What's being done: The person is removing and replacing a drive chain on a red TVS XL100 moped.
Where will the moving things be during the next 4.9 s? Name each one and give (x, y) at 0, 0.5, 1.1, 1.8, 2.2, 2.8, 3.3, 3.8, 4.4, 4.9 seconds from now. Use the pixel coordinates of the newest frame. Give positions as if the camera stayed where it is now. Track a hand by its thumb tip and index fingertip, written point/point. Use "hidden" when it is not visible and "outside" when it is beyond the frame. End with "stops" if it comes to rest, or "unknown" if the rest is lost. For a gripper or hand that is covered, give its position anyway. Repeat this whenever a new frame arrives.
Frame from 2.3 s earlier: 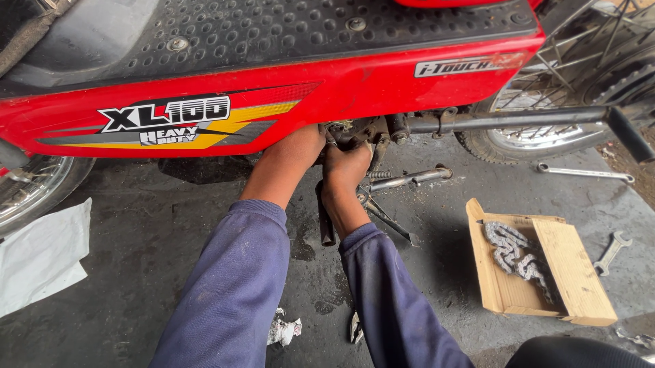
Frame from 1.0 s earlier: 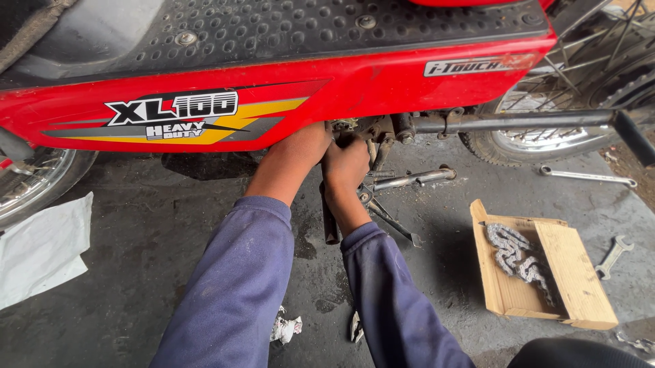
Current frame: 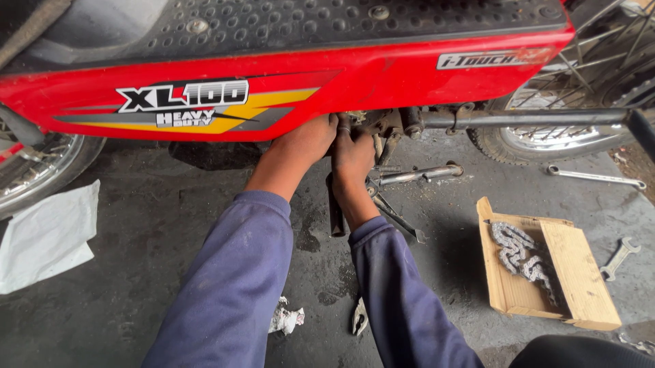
right hand: (344, 118)/(340, 135) (344, 118)/(348, 126) (347, 117)/(335, 126) (344, 122)/(343, 132) (345, 117)/(339, 128) (346, 114)/(331, 125) (346, 117)/(336, 125) (345, 121)/(334, 124) (345, 119)/(336, 130) (342, 124)/(336, 133)

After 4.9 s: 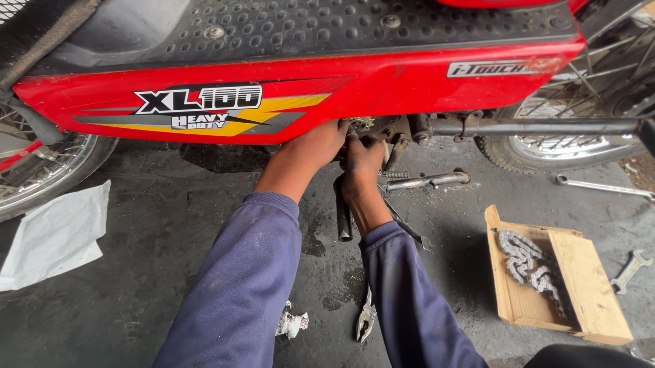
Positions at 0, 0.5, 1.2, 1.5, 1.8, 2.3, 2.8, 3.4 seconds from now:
left hand: (345, 121)/(338, 118) (347, 123)/(340, 118) (350, 117)/(343, 115) (351, 113)/(344, 113) (353, 115)/(345, 117) (355, 108)/(345, 103) (354, 108)/(343, 105) (348, 111)/(340, 109)
right hand: (349, 132)/(344, 140) (355, 130)/(349, 131) (355, 133)/(347, 132) (355, 137)/(347, 137) (365, 129)/(365, 136) (368, 127)/(359, 133) (365, 130)/(357, 131) (364, 129)/(364, 131)

